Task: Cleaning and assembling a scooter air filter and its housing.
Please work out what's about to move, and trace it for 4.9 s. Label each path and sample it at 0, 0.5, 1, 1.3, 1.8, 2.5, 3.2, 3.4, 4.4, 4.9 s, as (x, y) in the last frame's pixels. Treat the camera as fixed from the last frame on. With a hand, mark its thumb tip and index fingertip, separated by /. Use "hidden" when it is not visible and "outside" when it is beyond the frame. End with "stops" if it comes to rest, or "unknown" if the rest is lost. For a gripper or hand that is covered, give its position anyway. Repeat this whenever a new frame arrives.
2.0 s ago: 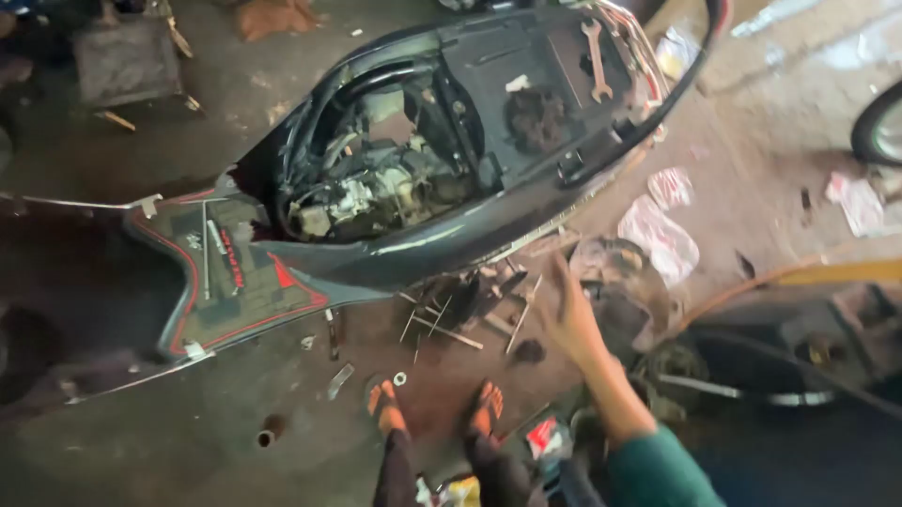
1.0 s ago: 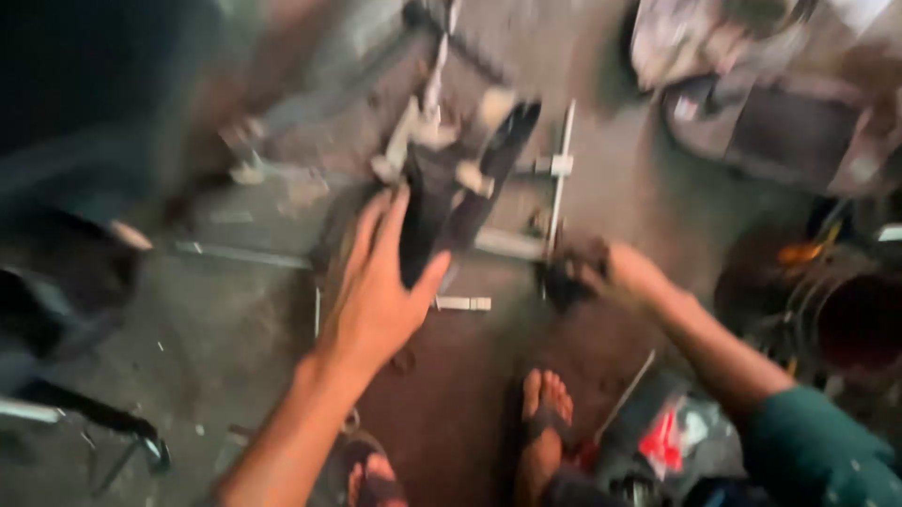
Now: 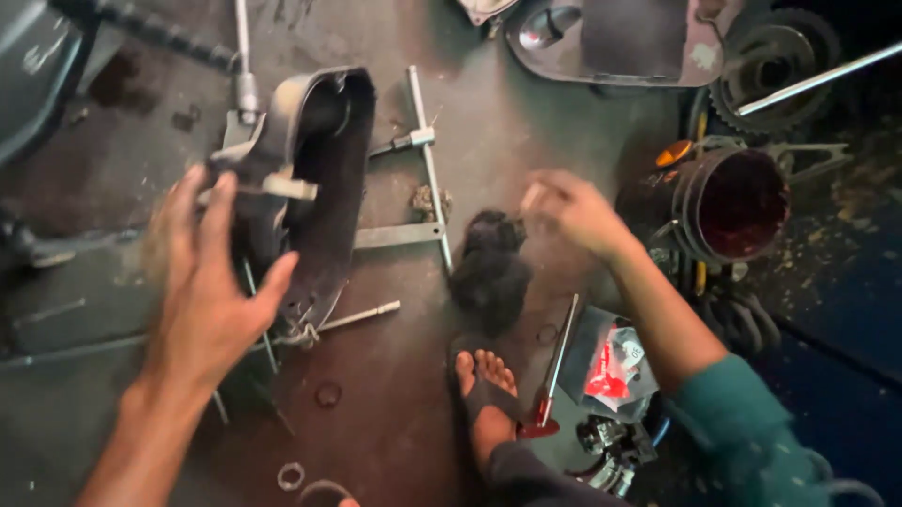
black air filter housing: (313, 190) (313, 190) (308, 184) (311, 200) (303, 224) (294, 210) (300, 223) (310, 207) stops
oval filter plate with foam pad: (624, 38) (624, 30) (540, 78) (446, 199) (403, 221) (379, 232) (355, 240) (327, 229) stops
left hand: (289, 264)/(223, 176) (301, 240)/(280, 182) (275, 182)/(238, 123) (212, 164)/(195, 144) (238, 161)/(225, 148) (238, 139)/(228, 130) (241, 147)/(241, 144) (247, 152)/(248, 149) (256, 149)/(256, 146) (244, 142)/(254, 146)
right hand: (539, 201)/(527, 184) (598, 63)/(584, 79) (620, 107)/(601, 97) (503, 233)/(495, 179) (457, 272)/(446, 237) (438, 285)/(438, 258) (384, 292)/(389, 257) (365, 287)/(381, 254) (360, 288)/(396, 242) (372, 286)/(403, 238)

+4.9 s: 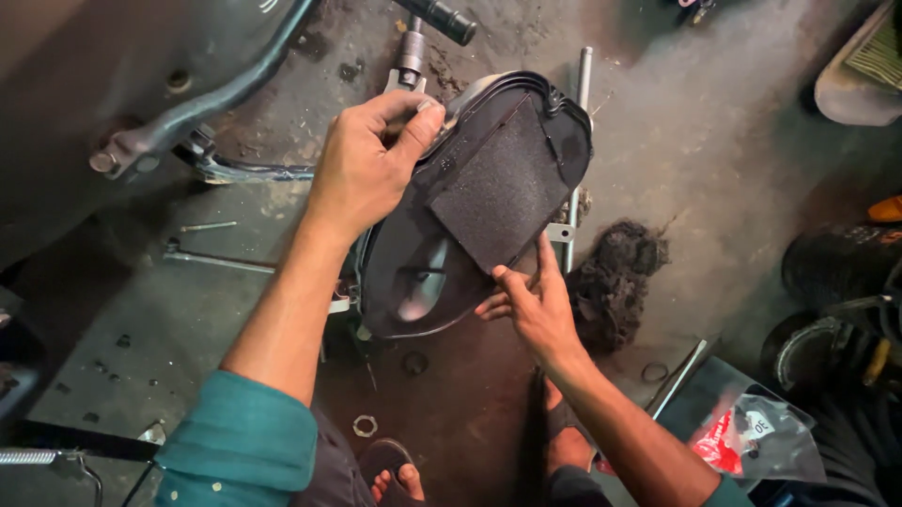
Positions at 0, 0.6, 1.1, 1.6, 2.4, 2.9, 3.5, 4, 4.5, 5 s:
black air filter housing: (451, 176) (452, 170) (453, 171) (451, 165) (454, 206) (450, 171) (446, 174) (444, 173) (585, 172) (490, 94)
oval filter plate with foam pad: (476, 208) (480, 202) (480, 203) (479, 199) (462, 242) (457, 183) (457, 186) (450, 184) (590, 235) (493, 130)
left hand: (436, 111)/(440, 114) (441, 116)/(439, 118) (445, 119)/(444, 118) (460, 168)/(435, 108) (439, 222)/(444, 161) (330, 258)/(242, 176) (357, 235)/(324, 200) (344, 228)/(325, 197) (450, 296)/(423, 218) (414, 178)/(379, 117)
right hand: (502, 274)/(543, 230) (503, 262)/(544, 222) (495, 261)/(541, 223) (491, 254)/(524, 214) (558, 183)/(545, 147) (557, 164)/(546, 155) (555, 170)/(547, 158) (553, 173)/(554, 156) (727, 193)/(742, 147) (625, 88)/(651, 41)

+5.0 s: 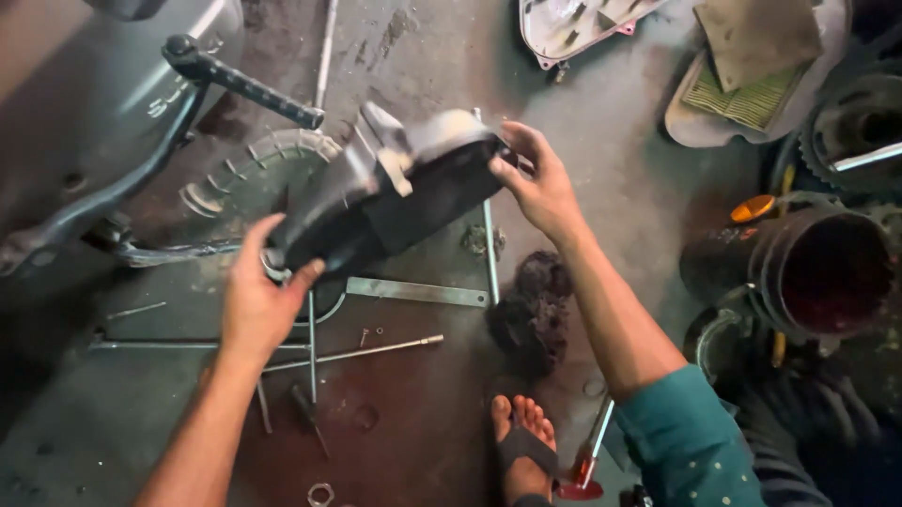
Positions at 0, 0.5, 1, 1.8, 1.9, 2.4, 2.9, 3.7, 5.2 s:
black air filter housing: (388, 183) (397, 215) (387, 201) stops
oval filter plate with foam pad: (399, 211) (420, 235) (403, 224) stops
dusty grey air filter cover: (585, 24) (585, 24) (578, 13) (695, 146) (698, 151) (701, 196) (504, 281) (456, 335) (323, 447)
larger dark rag: (528, 334) (528, 334) (528, 334) (528, 334) (528, 334) (528, 334) (528, 334) (712, 294) (458, 400)
smaller dark rag: (543, 276) (543, 276) (543, 276) (543, 276) (543, 276) (543, 276) (543, 276) (626, 296) (553, 392)
left hand: (322, 264)/(283, 217) (323, 290)/(296, 234) (328, 313)/(280, 216) (406, 288)/(407, 258) (409, 297)/(412, 268) (446, 347)/(441, 305) (478, 339)/(455, 293) (393, 370)/(382, 313) (283, 449)/(285, 385)
right hand: (494, 165)/(506, 127) (538, 116)/(536, 109) (515, 110)/(536, 61) (758, 255)/(732, 223) (750, 263)/(725, 233) (736, 278)/(723, 256) (464, 427)/(464, 386) (684, 301)/(688, 285) (458, 437)/(452, 400)

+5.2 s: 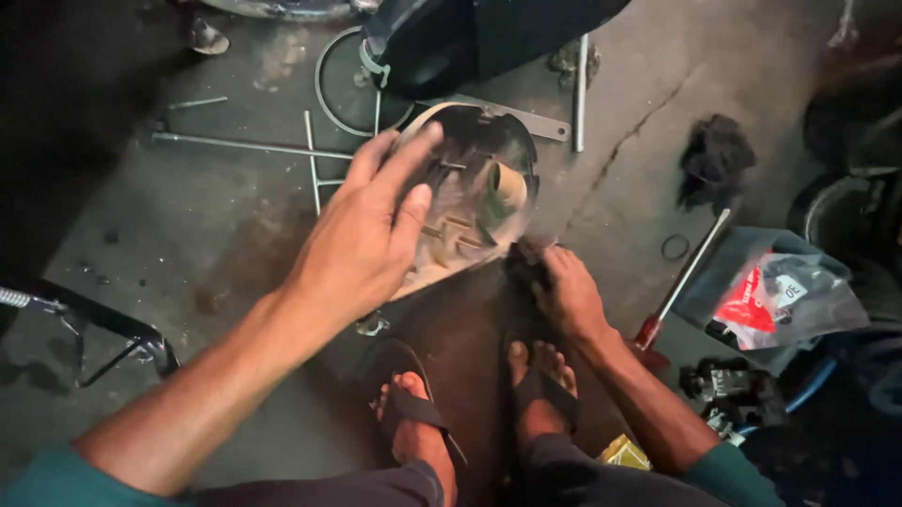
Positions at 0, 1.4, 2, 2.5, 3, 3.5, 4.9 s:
dusty grey air filter cover: (462, 197) (534, 188) (539, 221) (455, 205) (444, 206) (468, 170) (492, 174)
larger dark rag: (528, 265) (537, 240) (514, 263) (588, 191) (569, 157) (489, 168) hidden
left hand: (422, 193)/(427, 126) (479, 227)/(498, 128) (490, 247)/(519, 168) (410, 177)/(446, 132) (396, 184)/(412, 129) (442, 219)/(444, 137) (470, 198)/(467, 136)
right hand: (536, 287)/(536, 248) (556, 243)/(564, 208) (533, 288)/(521, 250) (601, 191)/(626, 149) (575, 152)/(587, 135) (471, 167)/(470, 149) (441, 321)/(427, 276)

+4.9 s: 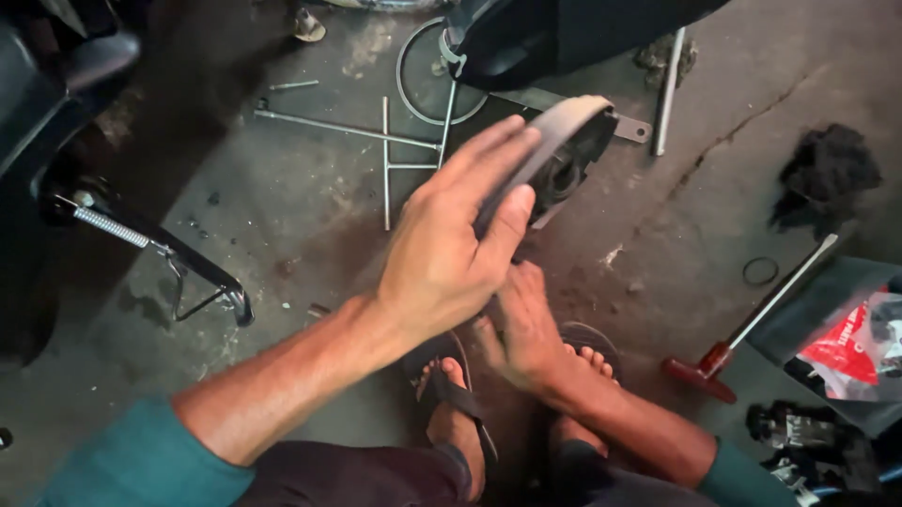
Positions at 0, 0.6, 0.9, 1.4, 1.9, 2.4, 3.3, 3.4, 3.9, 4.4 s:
dusty grey air filter cover: (550, 172) (559, 172) (560, 169) (570, 198) (556, 206) (571, 200) (555, 189) (556, 182) (558, 186) (566, 180)
larger dark rag: hidden (520, 295) (510, 307) (497, 296) (534, 307) (534, 260) (513, 262) (516, 273) (529, 264) (531, 265)
left hand: (524, 194)/(529, 131) (530, 196)/(535, 132) (534, 199)/(540, 132) (512, 196)/(522, 157) (493, 210)/(502, 156) (518, 280)/(520, 194) (483, 246)/(482, 209) (475, 231)/(474, 192) (472, 223)/(475, 200) (479, 242)/(483, 207)
right hand: (491, 316)/(482, 270) (511, 299)/(507, 277) (494, 315)/(487, 284) (511, 310)/(510, 282) (559, 316)/(559, 285) (518, 299)/(525, 284) (518, 279)/(523, 259) (544, 278)/(544, 261) (540, 287)/(532, 267) (550, 285)/(541, 260)

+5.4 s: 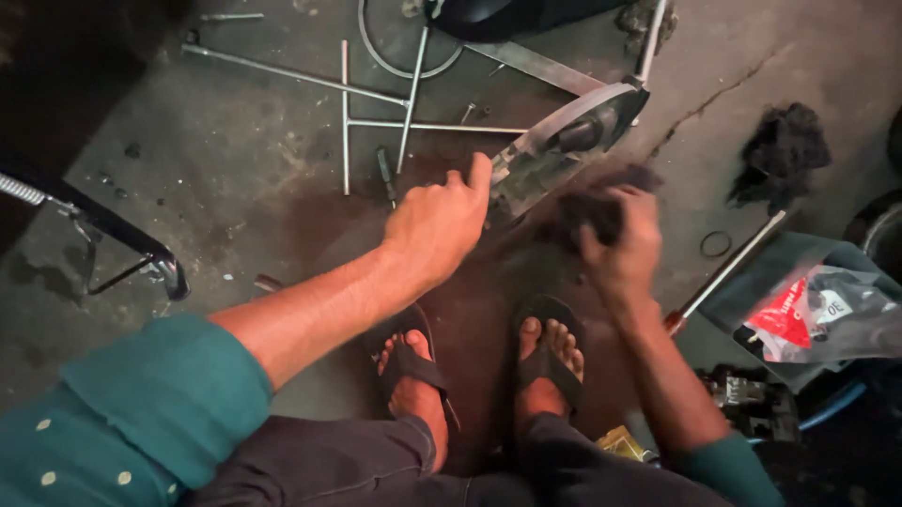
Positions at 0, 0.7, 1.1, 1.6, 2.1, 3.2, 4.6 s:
dusty grey air filter cover: (552, 155) (560, 145) (558, 144) (555, 149) (554, 148) (574, 166) (591, 174)
larger dark rag: (599, 208) (554, 205) (547, 209) (527, 206) (551, 186) (546, 247) (612, 193)
left hand: (470, 209)/(470, 158) (473, 215)/(485, 160) (473, 209)/(482, 157) (482, 223)/(483, 162) (472, 215)/(481, 159) (498, 237)/(519, 175) (497, 239)/(516, 185)
right hand: (584, 221)/(604, 190) (536, 250)/(538, 210) (542, 250)/(532, 218) (507, 246)/(523, 216) (517, 219)/(530, 191) (547, 210)/(543, 204) (577, 212)/(604, 192)

